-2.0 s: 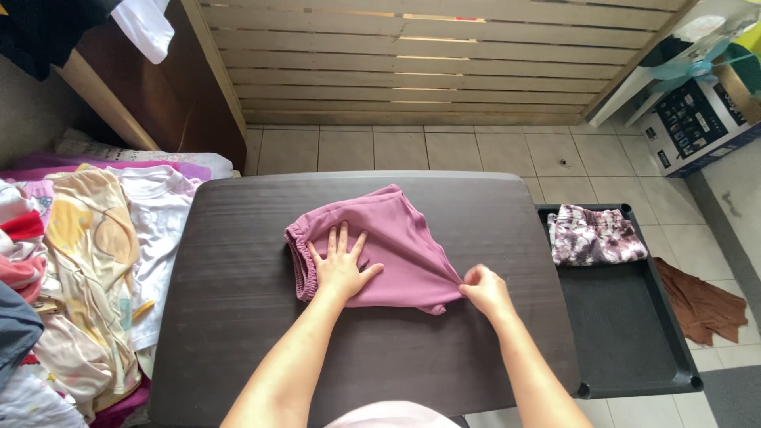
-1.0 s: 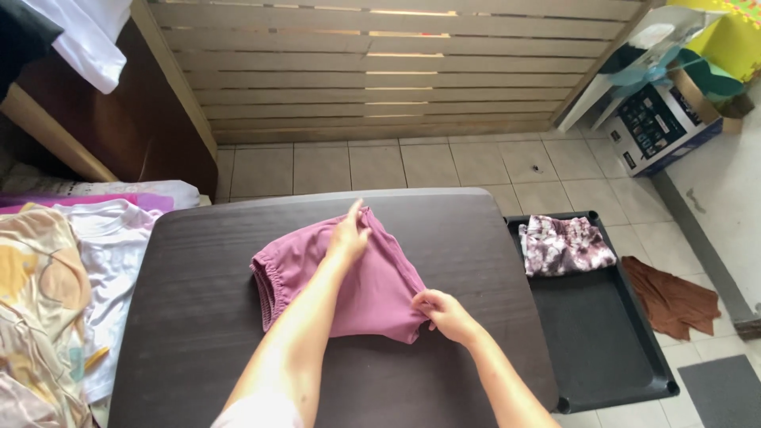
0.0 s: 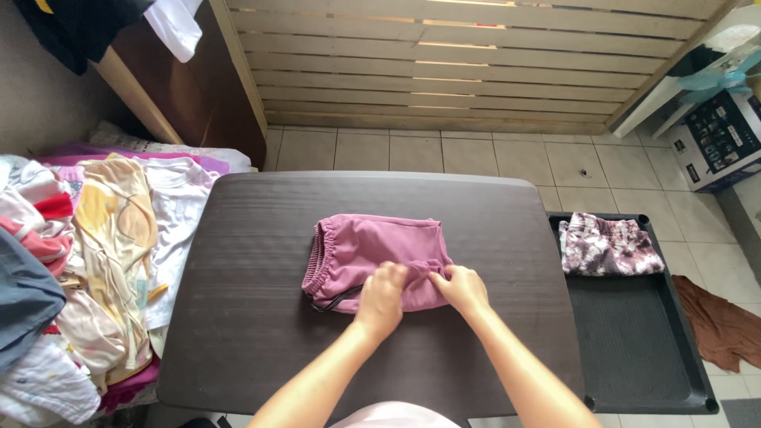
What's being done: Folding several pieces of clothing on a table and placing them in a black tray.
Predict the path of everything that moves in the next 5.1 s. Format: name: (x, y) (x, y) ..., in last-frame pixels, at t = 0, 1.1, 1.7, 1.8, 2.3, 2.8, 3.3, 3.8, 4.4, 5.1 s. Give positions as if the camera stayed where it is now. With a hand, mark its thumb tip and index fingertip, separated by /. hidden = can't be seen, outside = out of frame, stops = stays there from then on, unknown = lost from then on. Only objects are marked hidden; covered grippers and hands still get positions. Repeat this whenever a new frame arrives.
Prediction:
mauve pink shorts: (378, 258) (385, 269) (374, 267) (370, 271) (349, 280) (355, 263) (346, 264) (370, 293) (377, 290) (378, 292)
left hand: (402, 293)/(402, 269) (431, 342)/(432, 318) (400, 309)/(404, 292) (384, 314)/(387, 300) (315, 317)/(306, 313) (324, 284)/(326, 274) (376, 303)/(378, 274) (293, 281)/(280, 278) (306, 284)/(307, 283) (348, 271)/(326, 284)
right hand: (429, 276)/(444, 280) (439, 311)/(452, 322) (443, 276)/(431, 239) (435, 257)/(426, 243) (334, 232)/(328, 215) (332, 317)/(333, 263) (388, 258)/(369, 262) (405, 276)/(421, 267) (416, 301)/(419, 308) (411, 299)/(420, 302)

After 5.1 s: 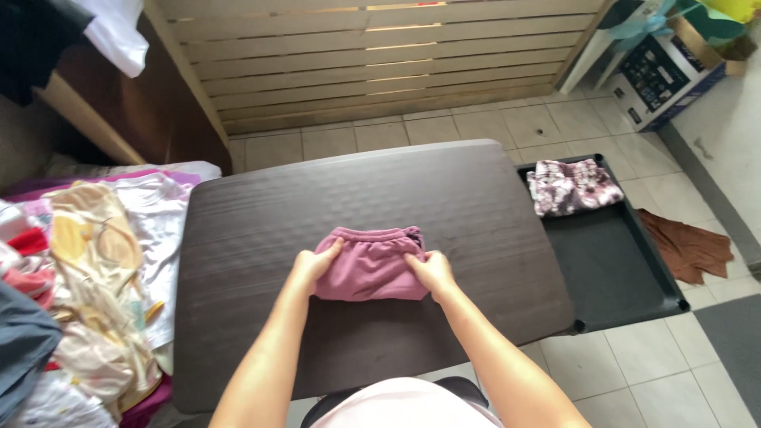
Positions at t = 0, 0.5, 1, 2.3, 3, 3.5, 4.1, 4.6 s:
mauve pink shorts: (372, 265) (425, 232) (521, 218) (556, 174) (595, 168) stops
blue-gray shorts: (21, 339) (21, 339) (21, 339) (21, 339) (21, 339) (21, 339) outside outside
left hand: (342, 242)/(322, 261) (394, 194)/(388, 191) (503, 173)/(500, 172) (544, 161)/(534, 147) (382, 157)/(383, 154) (127, 258)/(114, 270) (123, 228)/(104, 232) (60, 322)/(61, 307)
right hand: (406, 257)/(414, 260) (477, 216)/(469, 215) (583, 201)/(581, 206) (605, 154)/(607, 143) (429, 148)/(420, 147) (242, 213)/(233, 213) (129, 220)/(132, 240) (138, 179)/(106, 186)

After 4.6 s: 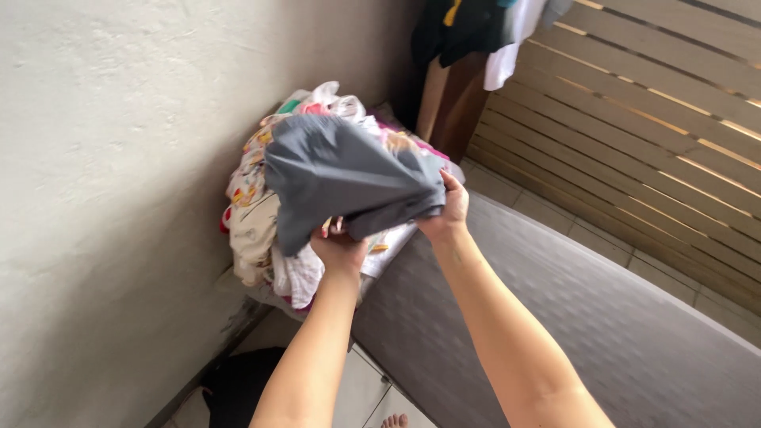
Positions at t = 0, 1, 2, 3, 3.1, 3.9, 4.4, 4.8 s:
blue-gray shorts: (345, 178) (491, 299) (545, 295) (652, 419) (644, 403) outside (658, 370) (627, 371)
left hand: (323, 216)/(330, 208) (443, 235)/(455, 241) (473, 245)/(472, 236) (710, 366)/(693, 345) (721, 353)/(702, 330) (714, 221)/(734, 219) (535, 366)/(538, 342) outside
right hand: (440, 170)/(419, 161) (530, 310)/(528, 301) (634, 293)/(631, 276) (734, 373)/(735, 347) (700, 398)/(700, 380) outside outside outside

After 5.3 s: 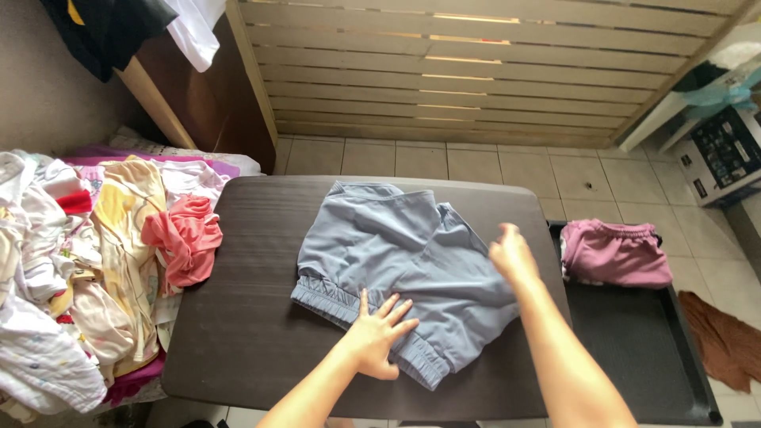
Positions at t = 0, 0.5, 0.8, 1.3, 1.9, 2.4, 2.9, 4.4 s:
blue-gray shorts: (404, 276) (407, 268) (412, 272) (398, 290) (374, 274) (373, 254) (366, 256) (341, 250)
left hand: (392, 371)/(415, 322) (393, 346)/(415, 324) (397, 351)/(390, 343) (307, 261)/(293, 249) (274, 238)/(279, 234) (334, 255)/(335, 229) (292, 297)/(320, 271) (282, 266)/(268, 268)
right hand: (494, 244)/(506, 225) (474, 227)/(475, 229) (476, 238)/(491, 227) (408, 211)/(399, 204) (364, 184)/(367, 180) (419, 222)/(441, 200) (437, 258)/(424, 248) (395, 242)/(405, 217)

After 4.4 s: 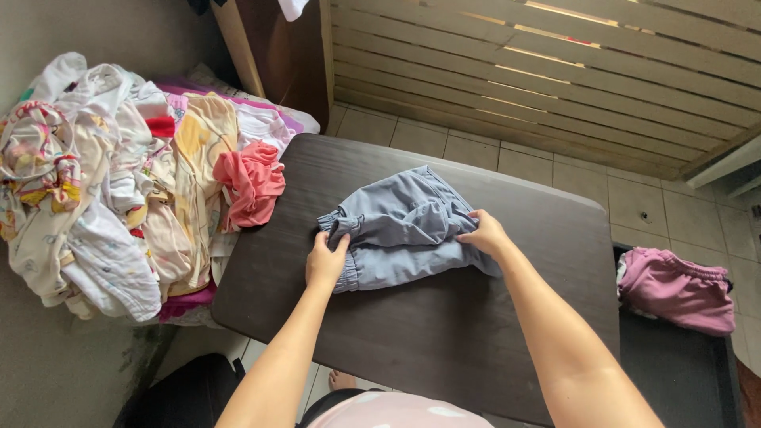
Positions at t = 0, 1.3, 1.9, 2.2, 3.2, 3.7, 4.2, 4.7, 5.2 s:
blue-gray shorts: (404, 233) (413, 230) (425, 251) (427, 251) (462, 251) (464, 253) (522, 261) (582, 334) (648, 338)
left hand: (349, 236)/(332, 235) (360, 226)/(342, 230) (376, 237)/(355, 235) (375, 246)/(355, 237) (500, 238)/(475, 223) (472, 256)/(453, 239) (450, 255)/(488, 283) (585, 300)/(585, 275) (677, 304)/(675, 281)
right hand: (458, 236)/(471, 214) (482, 246)/(500, 257) (518, 251)/(521, 247) (488, 277)/(480, 257) (506, 260)/(508, 251) (506, 269)/(511, 277) (590, 248)/(588, 237) (685, 323)/(663, 318) (742, 348)/(727, 344)

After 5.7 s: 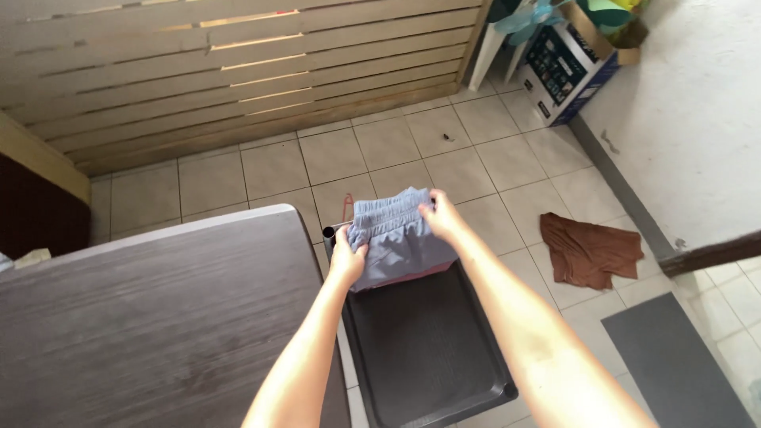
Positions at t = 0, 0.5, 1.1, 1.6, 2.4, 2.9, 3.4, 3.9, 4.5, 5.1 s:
coral pink garment: outside outside outside outside outside outside outside outside (67, 340) (111, 343)
left hand: (366, 244)/(348, 224) (362, 238)/(341, 218) (382, 242)/(384, 219) (302, 257)/(298, 248) outside outside outside outside (6, 361)/(17, 356) outside
right hand: (420, 205)/(430, 192) (415, 207)/(423, 184) (400, 238)/(393, 212) (351, 231)/(344, 219) outside outside outside outside outside/(6, 346) (122, 324)/(109, 309)

